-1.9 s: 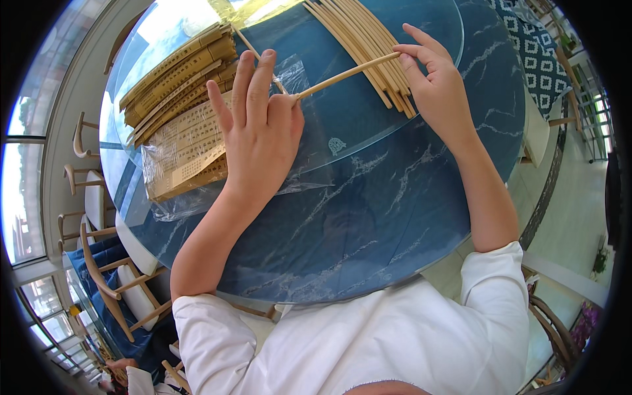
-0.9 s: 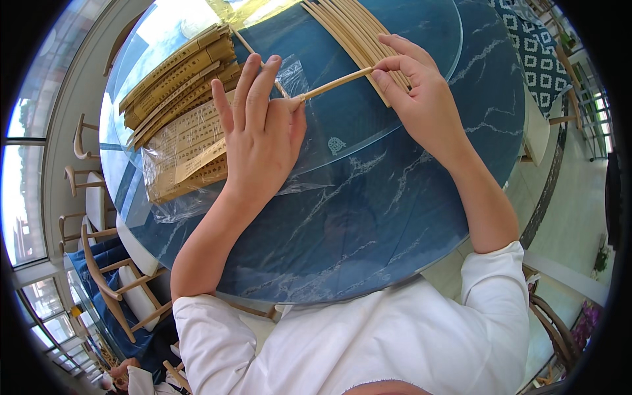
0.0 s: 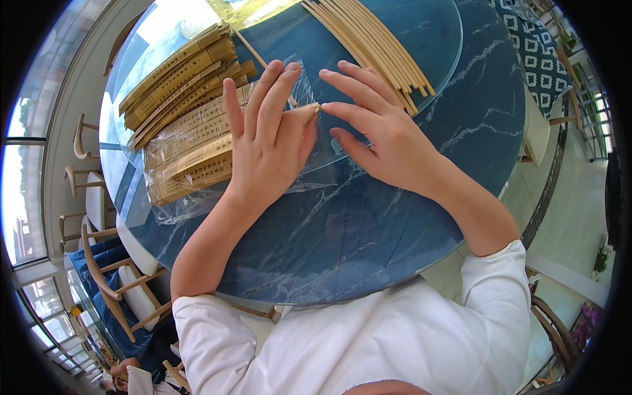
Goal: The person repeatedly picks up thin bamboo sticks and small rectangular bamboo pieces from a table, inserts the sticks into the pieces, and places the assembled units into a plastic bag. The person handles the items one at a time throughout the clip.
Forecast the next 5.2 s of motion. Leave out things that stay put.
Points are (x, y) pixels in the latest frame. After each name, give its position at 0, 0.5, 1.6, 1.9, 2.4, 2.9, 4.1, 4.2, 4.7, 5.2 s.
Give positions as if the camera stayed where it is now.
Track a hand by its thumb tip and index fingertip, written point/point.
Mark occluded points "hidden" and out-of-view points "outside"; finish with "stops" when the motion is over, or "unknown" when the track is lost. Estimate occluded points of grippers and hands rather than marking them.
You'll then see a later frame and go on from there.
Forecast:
printed tan paper sleeve: (221, 147) (222, 148) (222, 123) (263, 108) (265, 105) (266, 107) (271, 96) (272, 95) (260, 109) (263, 109)
thin bamboo stick: hidden hidden (373, 27) (393, 45) (403, 51) (398, 53) (365, 57) (360, 59) (328, 87) (326, 90)
left hand: (308, 113)/(307, 110) (309, 116)/(308, 116) (290, 100)/(291, 92) (283, 108)/(276, 87) (287, 109)/(277, 92) (287, 109)/(277, 94) (267, 87)/(263, 86) (267, 86)/(263, 84) (285, 93)/(278, 91) (286, 93)/(281, 90)
right hand: (338, 132)/(327, 111) (334, 137)/(322, 116) (449, 30)/(443, 33) (505, 28)/(493, 27) (501, 29)/(484, 20) (485, 24)/(470, 20) (447, 26)/(438, 34) (443, 27)/(434, 34) (397, 53)/(392, 55) (377, 77)/(387, 77)

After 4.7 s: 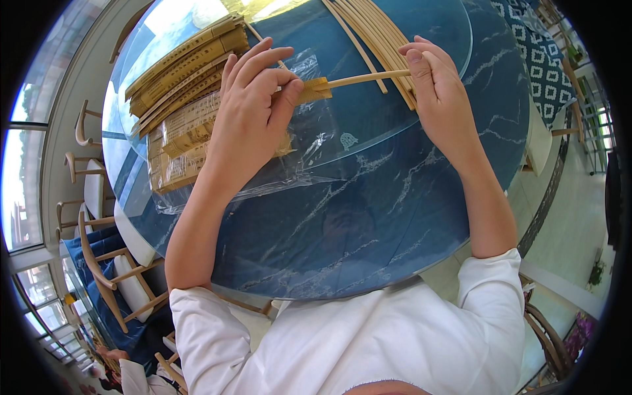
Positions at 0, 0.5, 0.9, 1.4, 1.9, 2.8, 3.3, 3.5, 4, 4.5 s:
printed tan paper sleeve: (272, 101) (276, 100) (281, 104) (284, 110) (283, 113) (289, 113) (267, 136) (265, 138) (267, 126) (295, 117)
thin bamboo stick: (341, 83) (339, 86) (348, 95) (351, 101) hidden hidden hidden hidden hidden hidden
left hand: (298, 86)/(291, 84) (299, 87)/(294, 83) (310, 95)/(306, 91) (318, 101)/(315, 95) (321, 105)/(318, 98) (320, 106)/(319, 99) (306, 138)/(304, 108) (305, 141)/(303, 106) (301, 136)/(299, 101) (295, 133)/(301, 102)
right hand: (410, 54)/(405, 57) (390, 76)/(399, 77) (373, 95)/(379, 92) (359, 106)/(366, 100) (353, 116)/(356, 107) (351, 116)/(354, 104) (347, 122)/(350, 115) (343, 134)/(346, 124) (363, 109)/(345, 87) (366, 100)/(348, 73)

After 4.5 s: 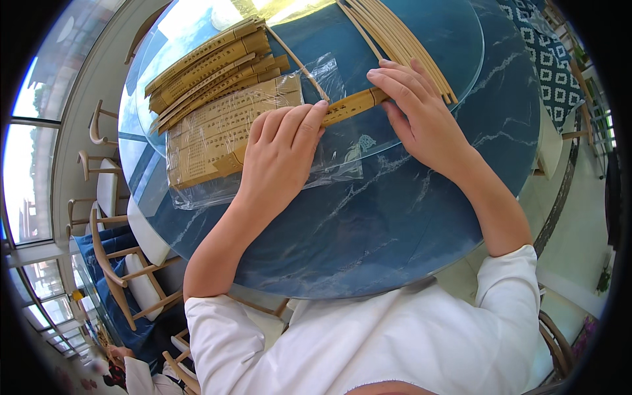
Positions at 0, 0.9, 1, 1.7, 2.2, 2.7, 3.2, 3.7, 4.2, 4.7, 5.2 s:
printed tan paper sleeve: (321, 116) (210, 72) (210, 73) (203, 79) stops
printed tan paper sleeve: hidden hidden hidden hidden hidden hidden (289, 94) (310, 52) (317, 19) (277, 103) (264, 105)
left hand: (318, 133)/(324, 103) (201, 87)/(201, 70) (201, 87)/(202, 71) (285, 107)/(284, 90) (281, 108)/(282, 91) unknown
right hand: (386, 102)/(370, 76) (387, 101)/(375, 67) (387, 101)/(374, 69) (313, 107)/(308, 93) (303, 108)/(303, 98) (310, 105)/(305, 98) (313, 98)/(310, 91) (353, 27)/(352, 19) outside (368, 91)/(369, 82) (389, 79)/(400, 70)

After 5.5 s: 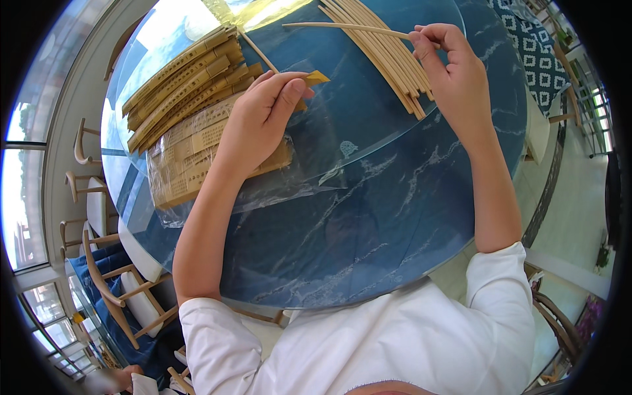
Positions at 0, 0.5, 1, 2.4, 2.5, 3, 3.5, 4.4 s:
printed tan paper sleeve: (227, 128) (216, 134) stops
thin bamboo stick: (367, 29) (432, 43) (437, 43) (441, 48) (441, 48) (438, 46) (432, 41) (428, 36)
right hand: (413, 40)/(417, 39) (548, 50)/(522, 46) (544, 50)/(520, 53) (554, 58)/(526, 57) (555, 60)/(527, 56) (555, 59)/(526, 54) (546, 51)/(522, 47) (536, 43)/(519, 34)

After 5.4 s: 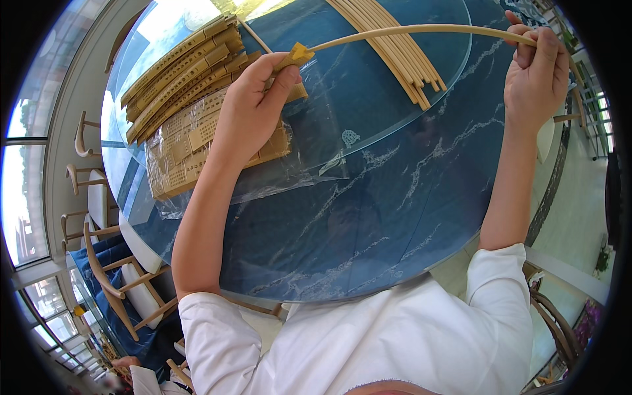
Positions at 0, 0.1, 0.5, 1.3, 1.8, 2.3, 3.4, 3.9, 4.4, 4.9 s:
printed tan paper sleeve: (211, 126) (212, 126) (211, 126) (209, 130) (206, 134) (201, 137) (192, 135) (182, 140) (184, 154) (192, 131)
thin bamboo stick: (434, 28) (435, 28) (430, 26) (426, 29) (426, 31) (427, 37) (366, 51) (368, 63) (338, 70) (335, 72)
left hand: (296, 72)/(296, 61) (296, 72)/(296, 62) (294, 69)/(294, 59) (294, 71)/(289, 59) (297, 69)/(299, 62) (299, 66)/(307, 68) (277, 87)/(285, 75) (281, 98)/(296, 80) (291, 95)/(300, 71) (294, 92)/(284, 91)
right hand: (548, 37)/(525, 38) (548, 37)/(524, 38) (544, 38)/(524, 33) (542, 28)/(521, 35) (542, 27)/(523, 34) (542, 27)/(523, 30) (453, 31)/(447, 43) (457, 32)/(461, 69) (432, 42)/(429, 60) (426, 56)/(419, 52)

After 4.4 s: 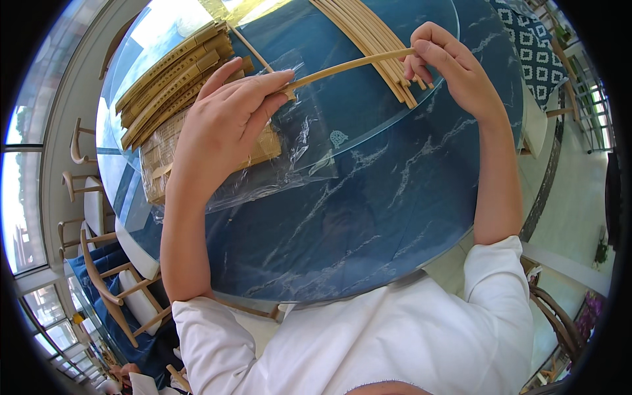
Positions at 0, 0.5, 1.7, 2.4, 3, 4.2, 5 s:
printed tan paper sleeve: (178, 158) (185, 135) (209, 111) (224, 111) (239, 122) (210, 140) (209, 132)
thin bamboo stick: (326, 72) (323, 74) (317, 79) (335, 87) hidden hidden hidden
left hand: (280, 98)/(288, 74) (283, 95)/(273, 94) (291, 96)/(279, 96) (313, 101)/(300, 105) (325, 122)/(317, 115) (309, 113)/(298, 111) (297, 100)/(291, 93)
right hand: (417, 41)/(416, 59) (412, 55)/(406, 52) (392, 75)/(390, 68) (379, 87)/(376, 79) (348, 114)/(348, 104) (349, 104)/(347, 91) (406, 44)/(410, 45)

